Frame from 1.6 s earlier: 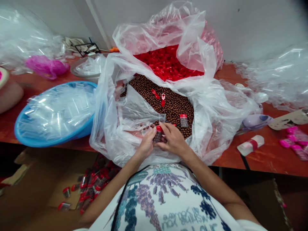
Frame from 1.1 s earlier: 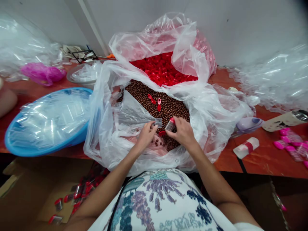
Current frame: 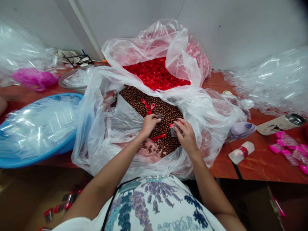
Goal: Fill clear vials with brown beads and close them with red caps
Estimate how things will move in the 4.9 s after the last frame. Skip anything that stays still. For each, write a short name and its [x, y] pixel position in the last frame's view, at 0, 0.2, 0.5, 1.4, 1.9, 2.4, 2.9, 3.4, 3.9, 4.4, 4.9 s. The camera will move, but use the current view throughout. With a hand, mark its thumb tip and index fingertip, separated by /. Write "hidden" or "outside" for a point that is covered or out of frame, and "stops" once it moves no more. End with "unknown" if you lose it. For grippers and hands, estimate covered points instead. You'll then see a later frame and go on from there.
clear vial of brown beads: [159, 117] [158, 118] [150, 123] [139, 131] [141, 132] [138, 132] [141, 134] [133, 131] [135, 135] [141, 138] [145, 141]
red cap: [152, 108] [152, 108] [152, 108] [152, 108] [152, 108] [152, 108] [152, 108] [150, 112] [149, 123] [146, 129] [149, 134]
left hand: [161, 120]/[159, 119] [160, 120]/[158, 117] [151, 124]/[149, 121] [141, 135]/[140, 128] [141, 135]/[141, 128] [139, 138]/[138, 128] [141, 139]/[142, 129] [134, 135]/[134, 126] [135, 137]/[136, 129] [140, 141]/[143, 134] [144, 145]/[146, 136]
right hand: [177, 127]/[173, 122] [176, 126]/[170, 120] [166, 119]/[160, 115] [149, 120]/[146, 116] [151, 119]/[146, 117] [149, 121]/[147, 118] [141, 129]/[135, 123] [155, 114]/[148, 112] [145, 118]/[144, 117] [148, 135]/[144, 128] [147, 148]/[146, 135]

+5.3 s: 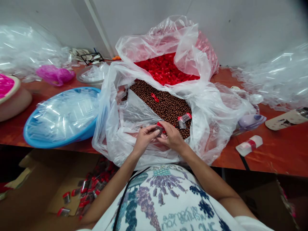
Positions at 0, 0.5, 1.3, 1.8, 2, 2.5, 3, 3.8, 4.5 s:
clear vial of brown beads: [159, 129] [154, 134] [160, 137] [165, 138] [185, 121] [184, 123] hidden hidden hidden
red cap: [160, 125] [156, 127] [162, 130] [166, 132] [187, 116] [182, 118] hidden hidden hidden
clear vial of brown beads: hidden hidden hidden hidden hidden [152, 123] [166, 113] [168, 116] [153, 126]
left hand: [160, 131]/[161, 126] [154, 122]/[158, 122] [162, 124]/[165, 132] [158, 130]/[163, 132] [151, 134]/[151, 130] [156, 127]/[155, 124] [167, 110]/[165, 110] [166, 114]/[165, 115] [153, 130]/[153, 124]
right hand: [158, 137]/[159, 122] [164, 134]/[167, 129] [160, 144]/[160, 127] [167, 144]/[168, 129] [182, 127]/[188, 114] [185, 129]/[187, 118] [189, 132]/[186, 126] [185, 133]/[178, 128] [164, 135]/[163, 134]

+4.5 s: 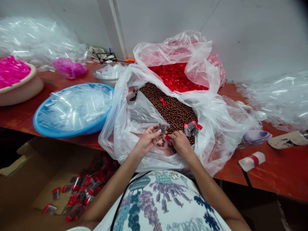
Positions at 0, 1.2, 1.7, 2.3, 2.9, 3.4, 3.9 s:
clear vial of brown beads: [162, 129] [165, 134] [164, 133] [164, 136] [163, 144] [162, 146] [149, 135]
red cap: [168, 137] [167, 128] [166, 129] [166, 131] [164, 137] [164, 139] [150, 128]
left hand: [162, 132]/[162, 126] [165, 137]/[166, 131] [163, 136]/[163, 129] [162, 133]/[165, 132] [165, 132]/[167, 140] [163, 131]/[164, 145] [151, 124]/[157, 124]
right hand: [170, 139]/[168, 138] [170, 131]/[166, 127] [165, 139]/[166, 127] [160, 144]/[165, 131] [162, 151]/[162, 136] [165, 144]/[161, 139] [168, 134]/[164, 133]

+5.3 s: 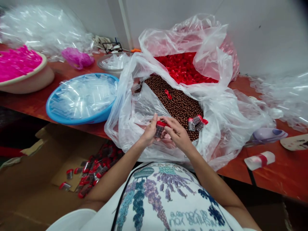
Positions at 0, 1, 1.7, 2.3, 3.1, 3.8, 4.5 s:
clear vial of brown beads: [159, 130] [162, 134] [195, 133] stops
red cap: [161, 124] [163, 128] [196, 126] stops
clear vial of brown beads: hidden hidden hidden [136, 89] [167, 99] [182, 112] [159, 110]
left hand: [156, 114]/[169, 121] [165, 123]/[171, 130] [157, 96]/[161, 95] [142, 97]/[142, 94] [169, 100]/[170, 96] [182, 111]/[178, 110] [163, 114]/[161, 109]
right hand: [168, 128]/[164, 121] [161, 141]/[163, 124] [196, 138]/[196, 126] [178, 131]/[173, 124] [180, 134]/[175, 129] [180, 135]/[176, 130] [176, 102]/[172, 98]

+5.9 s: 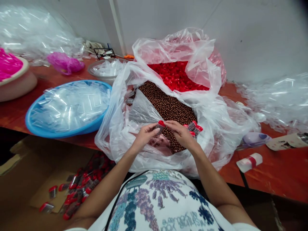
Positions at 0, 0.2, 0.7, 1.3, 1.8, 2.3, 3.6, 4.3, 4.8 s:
clear vial of brown beads: [159, 129] [160, 129] [163, 132] [157, 137] [162, 138] [163, 141] hidden hidden hidden
red cap: [162, 123] [163, 123] [164, 127] [159, 130] [162, 132] [163, 135] hidden hidden hidden
bunch of red-capped vials: hidden hidden hidden hidden hidden hidden [194, 127] [106, 177] hidden
left hand: [161, 130]/[163, 124] [162, 131]/[163, 125] [164, 131]/[166, 128] [158, 126]/[162, 124] [158, 124]/[166, 126] [163, 130]/[167, 128] [193, 137]/[196, 124] [120, 183]/[106, 166] [90, 176]/[90, 167]
right hand: [171, 129]/[162, 123] [169, 129]/[164, 124] [160, 140]/[163, 126] [163, 141]/[167, 130] [161, 144]/[165, 130] [159, 148]/[163, 132] [195, 131]/[195, 121] [113, 190]/[100, 174] [107, 199]/[96, 199]

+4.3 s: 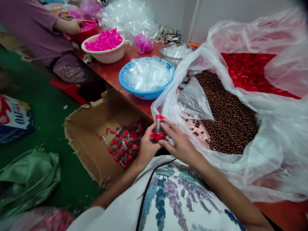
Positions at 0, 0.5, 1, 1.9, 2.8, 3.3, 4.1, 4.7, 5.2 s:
clear vial of brown beads: hidden hidden [185, 104] [210, 121] [228, 128] [224, 112] [209, 108] [208, 114] [209, 119]
handful of red caps: hidden hidden hidden hidden hidden hidden [244, 79] [235, 104] [239, 108]
left hand: [164, 141]/[157, 123] [143, 126]/[143, 120] [181, 106]/[185, 107] [210, 122]/[211, 123] [230, 128]/[228, 124] [224, 114]/[225, 108] [210, 110]/[210, 105] [212, 116]/[210, 111] [212, 123]/[212, 116]
right hand: [162, 141]/[158, 124] [157, 144]/[150, 140] [203, 144]/[198, 141] [205, 148]/[200, 144] [244, 138]/[240, 133] [260, 95]/[255, 88] [238, 87]/[241, 80] [232, 107]/[233, 99] [217, 130]/[212, 127]

